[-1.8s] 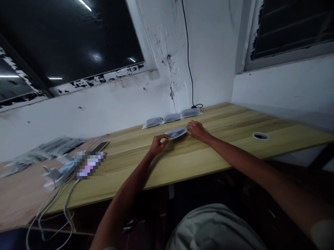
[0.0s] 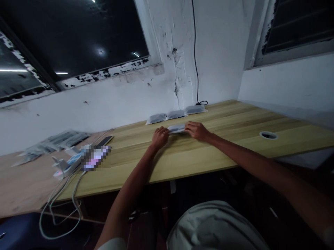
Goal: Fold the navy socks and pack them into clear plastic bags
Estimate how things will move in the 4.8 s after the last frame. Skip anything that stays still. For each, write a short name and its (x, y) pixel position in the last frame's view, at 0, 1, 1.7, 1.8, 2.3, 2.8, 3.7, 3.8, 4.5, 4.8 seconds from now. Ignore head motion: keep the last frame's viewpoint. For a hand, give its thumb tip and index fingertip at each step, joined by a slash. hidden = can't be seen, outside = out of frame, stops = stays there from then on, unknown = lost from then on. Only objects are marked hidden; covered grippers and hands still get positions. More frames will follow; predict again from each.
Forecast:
navy socks: (177, 129) (182, 131) (183, 133) (183, 133) (188, 128) (197, 126) (193, 136) (193, 136) (188, 137) (188, 137)
clear plastic bag: (177, 129) (180, 129) (181, 129) (181, 129) (180, 134) (161, 130) (150, 138) stops
left hand: (170, 134)/(171, 135) (174, 139)/(173, 139) (175, 137)/(176, 136) (175, 138)/(177, 136) (174, 134)/(174, 134) (157, 136)/(158, 135) (177, 146)/(183, 139) (177, 144)/(178, 140) (159, 137)/(157, 136) (156, 139)/(158, 136)
right hand: (186, 130)/(184, 133) (192, 131)/(193, 131) (185, 138)/(182, 131) (185, 139)/(182, 132) (189, 131)/(187, 127) (194, 116)/(194, 117) unknown

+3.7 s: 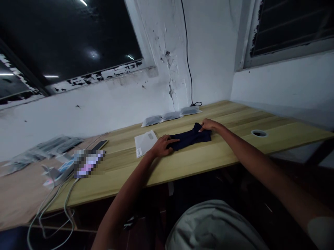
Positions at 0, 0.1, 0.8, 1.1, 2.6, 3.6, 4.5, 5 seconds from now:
navy socks: (189, 138) (189, 138) (184, 139) (184, 139) (186, 141) (186, 146) stops
left hand: (173, 148)/(179, 141) (173, 146)/(174, 142) (155, 140)/(153, 139) (152, 142)/(154, 139) (160, 153)/(161, 148) (159, 136)/(153, 135) (159, 141)/(155, 137) (159, 140)/(155, 137)

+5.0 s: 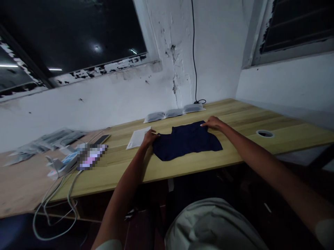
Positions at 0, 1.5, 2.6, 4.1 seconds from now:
navy socks: (186, 141) (191, 139) (184, 134) hidden
clear plastic bag: (138, 138) (138, 138) (140, 137) (181, 129)
left hand: (161, 136)/(156, 133) (162, 127)/(167, 130) (149, 139)/(147, 139) (179, 142)/(186, 132)
right hand: (200, 126)/(207, 126) (204, 135)/(202, 132) (193, 142)/(184, 137) unknown

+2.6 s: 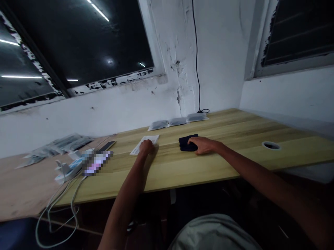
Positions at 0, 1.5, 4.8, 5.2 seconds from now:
navy socks: (188, 143) hidden (179, 138) (179, 138)
clear plastic bag: (145, 144) (185, 138) (179, 138) (179, 138)
left hand: (153, 147)/(151, 147) (182, 152)/(190, 142) unknown

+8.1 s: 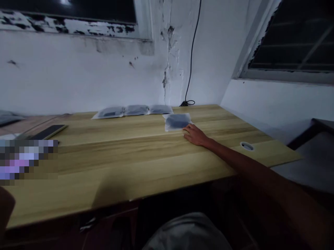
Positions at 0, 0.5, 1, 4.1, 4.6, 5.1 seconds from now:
navy socks: (178, 122) (178, 122) (173, 124) hidden (166, 128) (164, 129)
clear plastic bag: (177, 122) (177, 122) (172, 124) hidden (166, 126) (164, 127)
right hand: (183, 134)/(182, 130) (173, 140)/(171, 134) (173, 136)/(169, 132) (153, 155)/(149, 150) (162, 139)/(161, 137) (173, 130)/(173, 132)

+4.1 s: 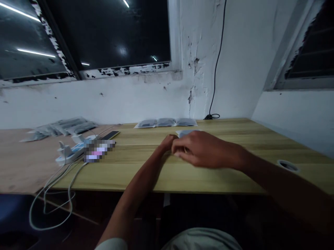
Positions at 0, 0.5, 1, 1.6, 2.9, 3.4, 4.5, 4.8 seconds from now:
navy socks: hidden (192, 134) (190, 136) (191, 136) (195, 141) (200, 139) (198, 147) (194, 147)
right hand: (181, 155)/(178, 151) (187, 147)/(187, 145) (198, 140)/(198, 141) (206, 141)/(206, 141) (201, 145)/(194, 139) (204, 138)/(203, 140) (212, 140)/(213, 140) (198, 140)/(197, 132)

